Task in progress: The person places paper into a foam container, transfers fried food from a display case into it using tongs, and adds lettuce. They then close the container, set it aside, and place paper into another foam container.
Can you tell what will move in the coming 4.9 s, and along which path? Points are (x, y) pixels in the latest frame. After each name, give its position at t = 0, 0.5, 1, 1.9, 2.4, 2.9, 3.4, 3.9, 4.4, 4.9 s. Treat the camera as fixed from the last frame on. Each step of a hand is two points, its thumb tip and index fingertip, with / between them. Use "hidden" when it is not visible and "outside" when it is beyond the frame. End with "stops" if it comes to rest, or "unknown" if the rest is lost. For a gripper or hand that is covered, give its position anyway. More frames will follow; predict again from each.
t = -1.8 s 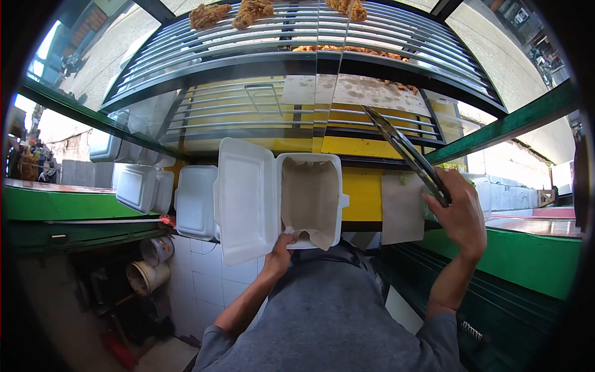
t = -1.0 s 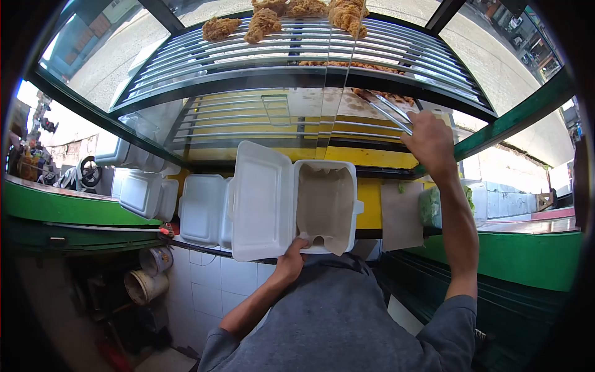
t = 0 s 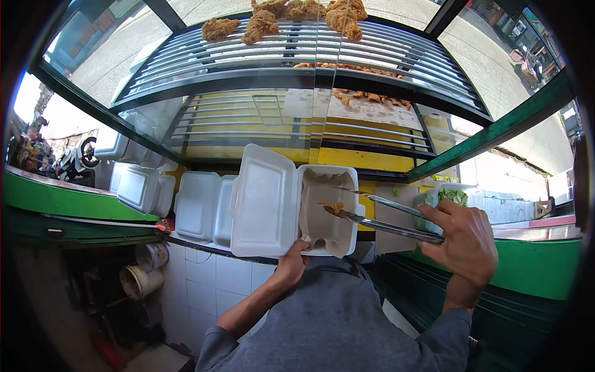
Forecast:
metal tongs with green grips: (389, 215) (376, 121) (398, 215) (410, 147) (403, 162) (395, 117) (400, 177) (391, 118) (407, 183) (391, 119)
small fried food piece: (332, 206) (322, 198) (322, 198) (322, 198) (322, 198) (322, 198) (322, 198) (322, 198) hidden hidden
small fried food piece: hidden (342, 97) (335, 197) (325, 203) (325, 203) (325, 203) (325, 203) (325, 203) hidden hidden
small fried food piece: hidden hidden hidden (369, 115) (312, 218) (312, 218) (312, 218) (312, 218) hidden hidden
small fried food piece: hidden hidden hidden hidden hidden (361, 98) (319, 222) stops
small fried food piece: hidden hidden hidden hidden hidden hidden hidden (365, 99) (327, 208) (327, 208)
right hand: (429, 242)/(428, 211) (398, 145)/(405, 132) (435, 241)/(434, 216) (435, 178)/(441, 155) (436, 201)/(443, 165) (419, 139)/(418, 121) (435, 218)/(441, 179) (412, 139)/(414, 128) (437, 227)/(446, 189) (414, 146)/(418, 138)

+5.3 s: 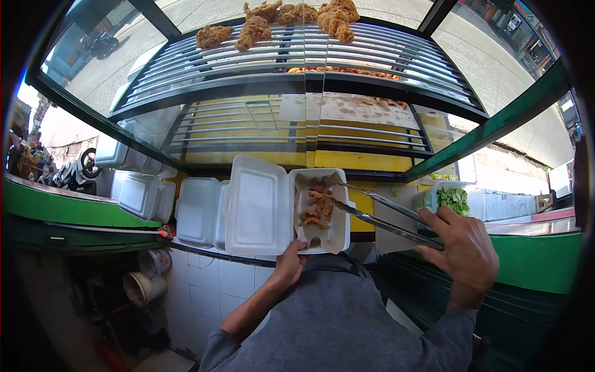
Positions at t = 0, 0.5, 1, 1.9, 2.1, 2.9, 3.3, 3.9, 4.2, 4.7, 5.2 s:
metal tongs with green grips: (387, 214) (391, 111) (392, 196) (380, 123) (382, 183) (369, 215) (385, 188) (370, 105) (389, 193) (368, 111) (385, 159)
small fried food piece: hidden (371, 100) (331, 173) (322, 205) (322, 205) hidden hidden hidden hidden hidden hidden
small fried food piece: hidden hidden hidden (354, 106) (348, 172) (316, 207) hidden hidden hidden hidden hidden
small fried food piece: hidden hidden hidden hidden hidden hidden hidden hidden hidden (343, 98) (340, 144)
right hand: (425, 249)/(427, 213) (412, 126)/(412, 124) (432, 231)/(432, 195) (406, 154)/(412, 139) (415, 213)/(415, 187) (406, 236)/(401, 210) (427, 217)/(421, 188) (386, 115)/(385, 100) (429, 223)/(427, 192) (391, 132)/(396, 114) (423, 192)/(422, 166)

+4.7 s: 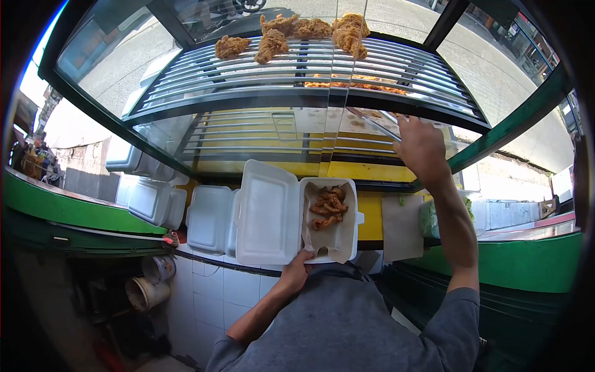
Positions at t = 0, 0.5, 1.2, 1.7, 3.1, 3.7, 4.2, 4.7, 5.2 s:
white foam container lined with brown paper: (299, 217) (302, 216) (302, 217) (300, 217) (286, 227) (248, 232) (251, 228) (263, 223) (315, 223)
metal tongs with green grips: (378, 124) (396, 170) (379, 115) (400, 146) (253, 194) (193, 152) (277, 123) (455, 129) (509, 250)
sliding glass door: (242, 95) (242, 95) (242, 95) (242, 95) (242, 100) (243, 101) (264, 97) (391, 105) (390, 103)
small fried food piece: (353, 111) (351, 155) (328, 211) hidden hidden hidden hidden hidden hidden
left hand: (309, 254)/(309, 245) (310, 247)/(314, 252) (310, 245)/(315, 252) (311, 246)/(314, 248) (294, 259)/(300, 256) (264, 273)/(265, 265) (258, 261)/(269, 258) (267, 260)/(277, 256) (315, 259)/(319, 257)
right hand: (400, 144)/(405, 127) (431, 200)/(430, 176) (398, 124)/(397, 108) (424, 171)/(429, 147) (312, 220)/(302, 174) (256, 158)/(240, 129) (323, 157)/(344, 122) (429, 152)/(454, 143) (479, 242)/(493, 230)

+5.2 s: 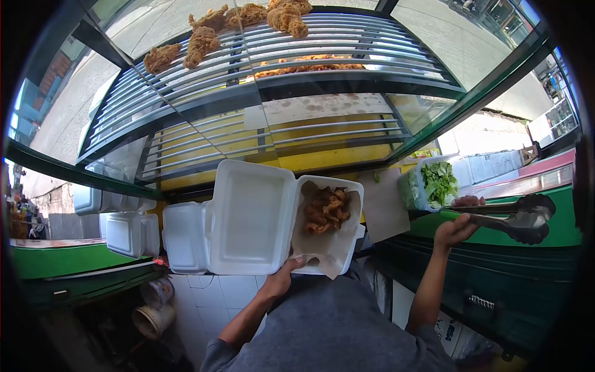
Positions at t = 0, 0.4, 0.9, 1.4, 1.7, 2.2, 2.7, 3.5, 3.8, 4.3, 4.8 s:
white foam container lined with brown paper: (290, 221) (335, 215) (350, 215) (361, 213) (361, 213) (360, 213) (360, 213) (359, 207) stops
metal tongs with green grips: (502, 217) (469, 199) (469, 206) (477, 209) (475, 206) (476, 207) (461, 196) (471, 198) (462, 188) (462, 223) (464, 200)
green lettuce piece: hidden hidden hidden hidden (448, 193) (443, 183) (377, 233) (377, 231) (376, 230) (375, 229) hidden
green lettuce piece: hidden hidden hidden hidden hidden hidden (436, 183) (391, 227) (391, 226) hidden hidden
green lettuce piece: hidden hidden hidden hidden hidden hidden hidden (442, 179) (441, 176) (379, 217) (380, 219)
left hand: (298, 259)/(302, 255) (339, 252)/(338, 254) (354, 250)/(352, 252) (362, 247)/(358, 250) (359, 246)/(358, 250) (358, 244)/(358, 248) (358, 242)/(356, 247) (357, 239)/(355, 242) stops
right hand: (468, 213)/(481, 197) (482, 227)/(486, 210) (480, 224)/(482, 207) (490, 232)/(495, 217) (488, 224)/(488, 208) (493, 233)/(495, 219) (480, 218)/(483, 201) (490, 222)/(492, 205) (479, 209)/(481, 195) (484, 242)/(485, 224) (481, 217)/(482, 201)

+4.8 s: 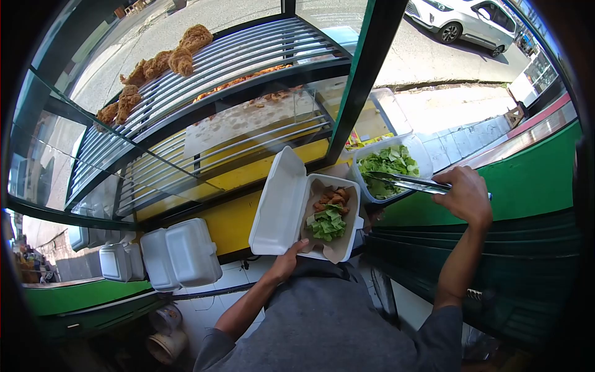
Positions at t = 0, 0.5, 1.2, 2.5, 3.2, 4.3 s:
metal tongs with green grips: (412, 183) (414, 195) (433, 182) (402, 174) (412, 204) (386, 222)
green lettuce piece: (372, 175) (332, 219) (332, 219) hidden hidden hidden
green lettuce leaves: hidden (380, 167) (379, 168) (318, 228) stops
green lettuce piece: hidden hidden hidden (368, 168) (348, 192) (321, 207)
left hand: (304, 240)/(309, 243) (304, 240)/(309, 242) (303, 239)/(309, 241) (296, 236)/(298, 231) stops
right hand: (439, 199)/(437, 179) (445, 217)/(446, 191) (458, 204)/(458, 182) (428, 189)/(428, 173) (448, 227)/(447, 200) (417, 229)/(411, 209)

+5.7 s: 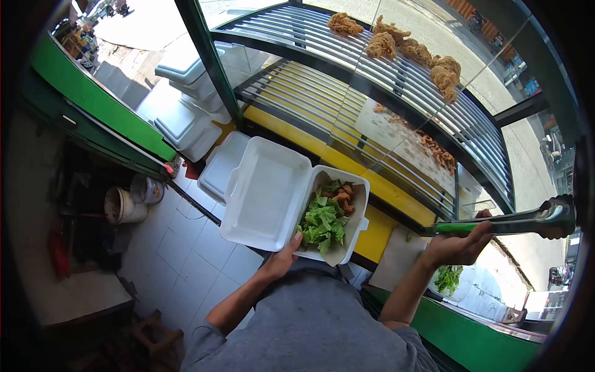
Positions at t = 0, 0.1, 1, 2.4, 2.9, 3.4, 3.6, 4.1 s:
white foam container lined with brown paper: (299, 203) (292, 198) (261, 173) (267, 180) (315, 198) (350, 217) (345, 221) (343, 230)
metal tongs with green grips: (502, 222) (498, 215) (383, 239) hidden hidden hidden hidden hidden
green lettuce leaves: (322, 226) (314, 222) (280, 199) (286, 206) (333, 226) (363, 243) (359, 244) (357, 249)
left hand: (296, 232)/(303, 240) (288, 227)/(297, 231) (250, 199)/(265, 199) (260, 221)/(271, 207) (304, 224)/(315, 227) (341, 246)/(344, 244) (337, 248)/(341, 247) (348, 254)/(339, 248)
right hand: (489, 225)/(489, 213) (478, 218)/(484, 207) (360, 256)/(373, 254) (377, 142)/(406, 130) (428, 177)/(457, 163) (473, 215)/(498, 211) (484, 227)/(510, 235) (455, 227)/(456, 222)

